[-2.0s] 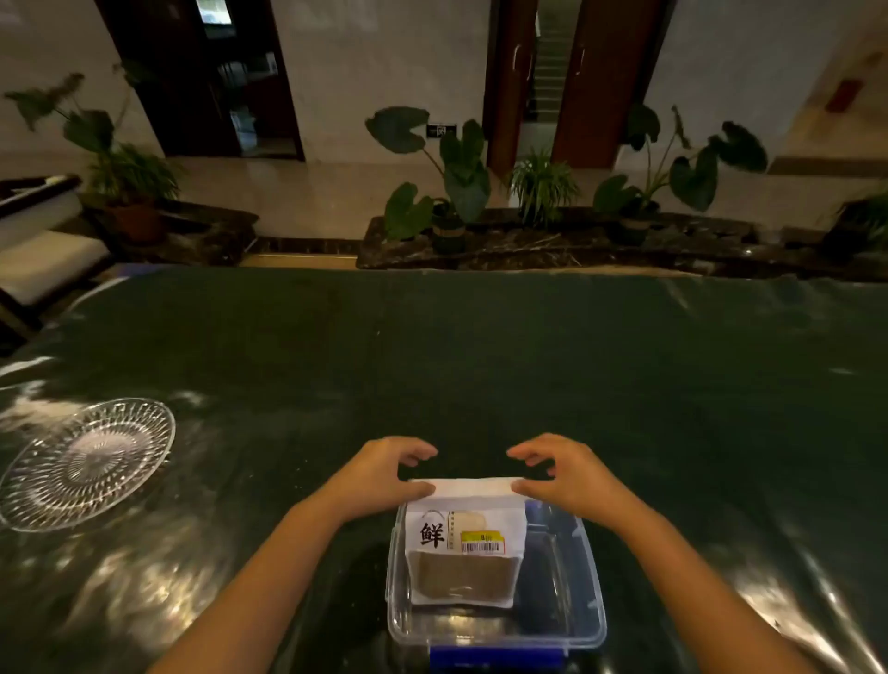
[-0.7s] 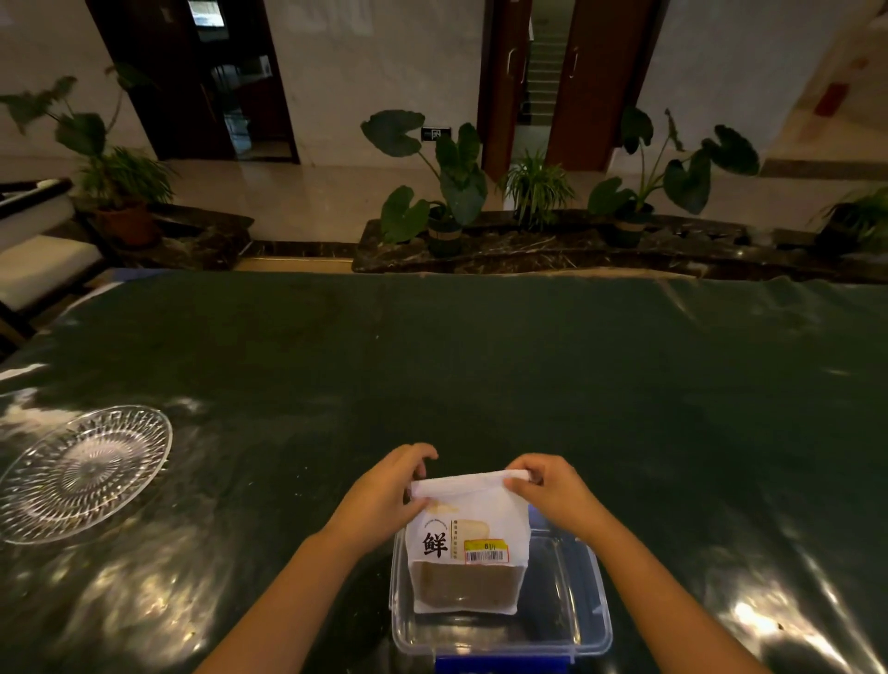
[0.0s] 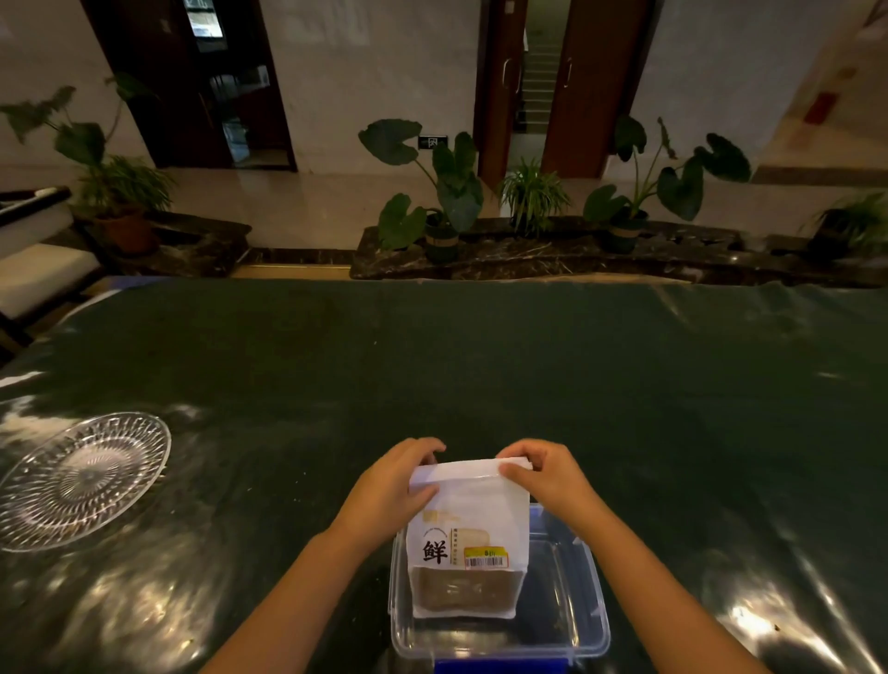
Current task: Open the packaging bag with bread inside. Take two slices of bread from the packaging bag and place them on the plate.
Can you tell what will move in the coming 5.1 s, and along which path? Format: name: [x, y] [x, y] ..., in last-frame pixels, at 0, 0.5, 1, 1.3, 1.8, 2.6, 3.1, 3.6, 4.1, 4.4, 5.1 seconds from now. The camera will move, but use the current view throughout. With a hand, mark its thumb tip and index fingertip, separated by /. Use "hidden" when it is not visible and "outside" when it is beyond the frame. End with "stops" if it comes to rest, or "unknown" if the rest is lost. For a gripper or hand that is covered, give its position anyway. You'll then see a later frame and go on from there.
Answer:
white bread packaging bag: [468, 538] [470, 539] [475, 529] [473, 525] [477, 542] [481, 546] [476, 547] [487, 539] [489, 541] [482, 538] [470, 530]
bread slice with notched top: hidden hidden hidden hidden hidden hidden hidden hidden hidden [474, 490] [515, 412]
bread slice with torn bottom edge: hidden hidden hidden hidden hidden hidden hidden hidden hidden [479, 508] [512, 433]
left hand: [443, 488]/[450, 448] [443, 473]/[443, 437] [458, 542]/[477, 511] [447, 590]/[460, 559] [454, 599]/[474, 570] [415, 510]/[418, 523] [420, 520]/[427, 524] [429, 528]/[433, 530] [429, 523]/[434, 528] [434, 508]/[437, 496] [471, 420]/[475, 386]
right hand: [495, 466]/[494, 462] [494, 464]/[490, 467] [498, 440]/[494, 444] [503, 427]/[502, 427] [501, 521]/[497, 512] [525, 551]/[504, 478] [444, 540]/[444, 516] [462, 524]/[472, 507] [477, 529]/[479, 521] [502, 495]/[500, 493] [537, 400]/[523, 354]

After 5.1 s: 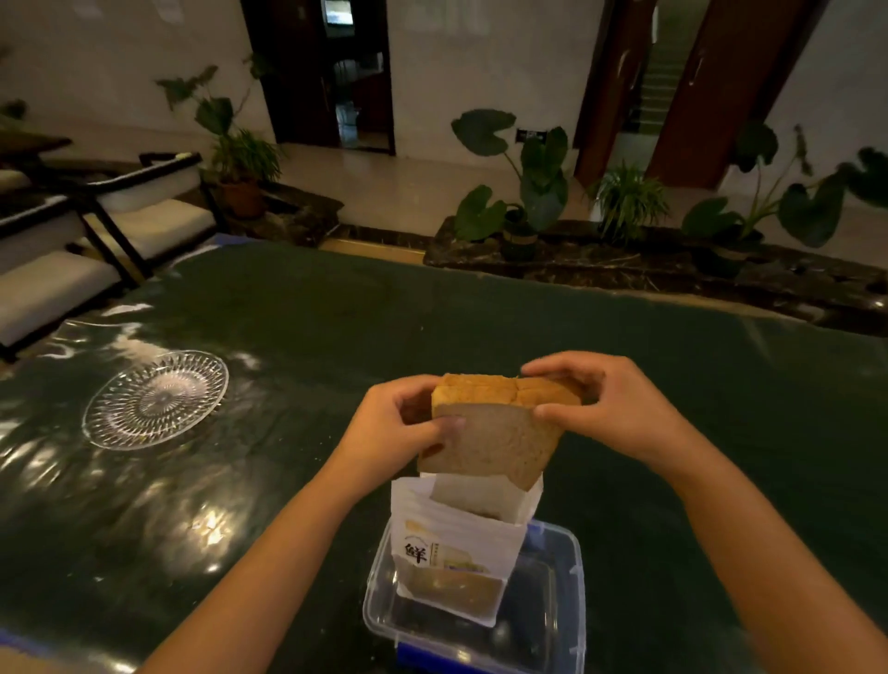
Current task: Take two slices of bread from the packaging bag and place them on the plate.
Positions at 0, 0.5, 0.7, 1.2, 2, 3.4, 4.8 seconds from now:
bread slice with notched top: [502, 420] [346, 373] [232, 388] [8, 397] [132, 344] [193, 362] [195, 360]
bread slice with torn bottom edge: [494, 441] [341, 388] [228, 405] [1, 408] [129, 350] [191, 365] [168, 377]
left hand: [460, 418]/[467, 386] [301, 375]/[299, 341] [178, 427]/[187, 358] outside [90, 349]/[99, 324] [167, 356]/[175, 344] [146, 370]/[156, 356]
right hand: [528, 412]/[521, 362] [387, 373]/[391, 332] [276, 379]/[283, 343] [37, 411]/[62, 360] [146, 352]/[167, 326] [204, 364]/[222, 359] [182, 375]/[203, 370]

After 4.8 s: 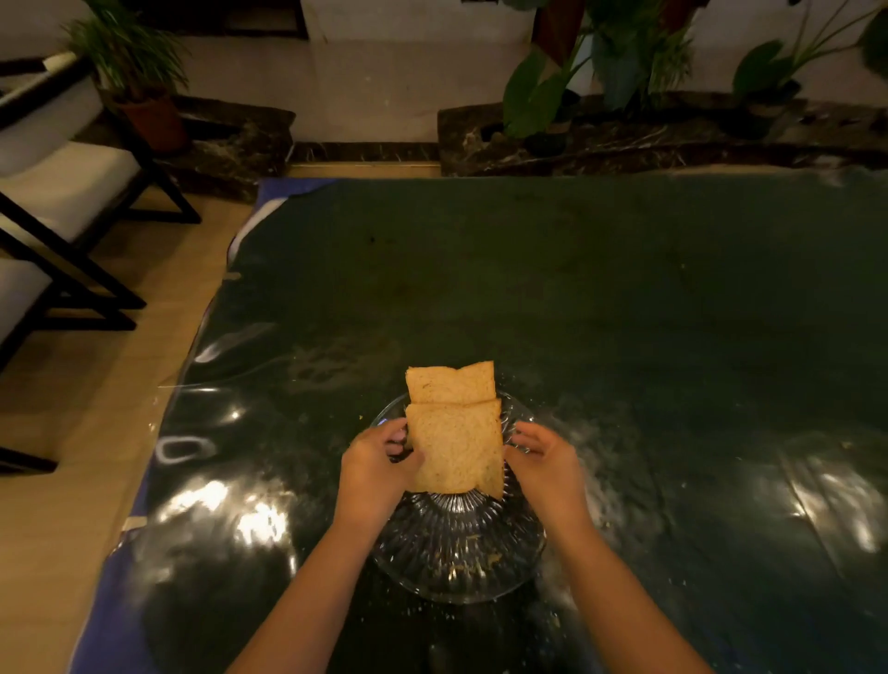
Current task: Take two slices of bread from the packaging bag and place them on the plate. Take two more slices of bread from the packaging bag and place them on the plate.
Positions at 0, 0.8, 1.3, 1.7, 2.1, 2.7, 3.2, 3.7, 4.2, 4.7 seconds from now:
left hand: [427, 449]/[411, 418] outside outside outside outside outside outside outside outside outside
right hand: [505, 442]/[512, 420] outside outside outside outside outside outside outside outside outside

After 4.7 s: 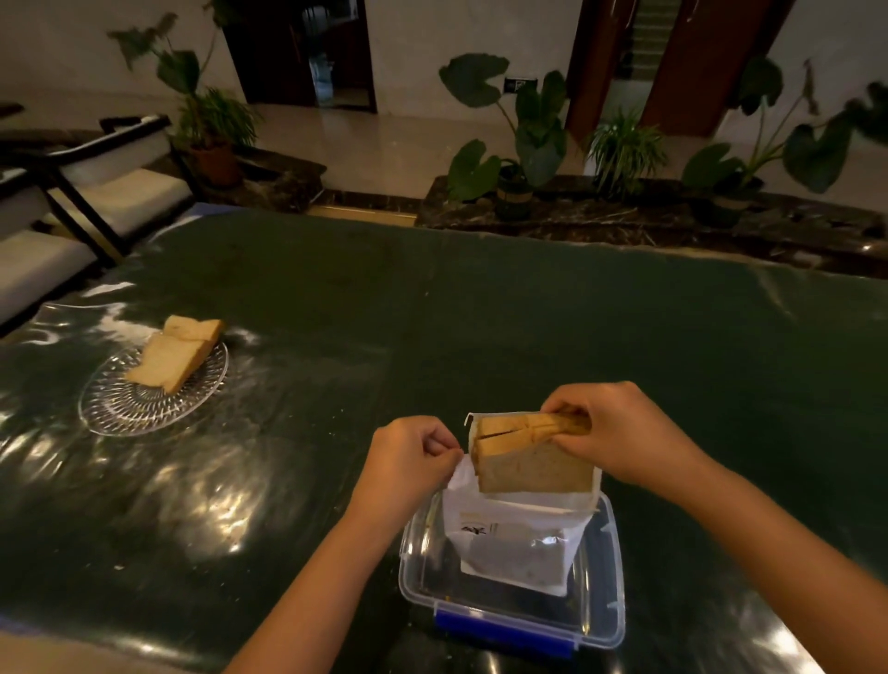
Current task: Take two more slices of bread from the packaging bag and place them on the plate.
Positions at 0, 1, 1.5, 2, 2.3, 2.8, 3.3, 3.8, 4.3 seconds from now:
white bread packaging bag: [519, 517] [533, 491] [533, 491] hidden hidden hidden hidden hidden hidden
square bread slice: [530, 442] [446, 368] [178, 376] [24, 389] [53, 369] [79, 386] [141, 386] [150, 387] [129, 380]
square bread slice: [536, 463] [442, 388] [176, 398] [19, 404] [49, 380] [73, 393] [137, 389] [147, 389] [126, 382]
left hand: [460, 451]/[467, 453] [416, 369]/[416, 347] [109, 396]/[102, 372] outside [13, 366]/[11, 359] [49, 384]/[59, 368] [116, 378]/[129, 364] [125, 377]/[133, 361] [108, 363]/[112, 356]
right hand: [545, 436]/[535, 428] [468, 338]/[458, 297] [207, 375]/[203, 346] [60, 386]/[55, 359] [81, 365]/[84, 344] [100, 386]/[102, 369] [158, 378]/[165, 368] [169, 376]/[180, 370] [151, 370]/[153, 362]

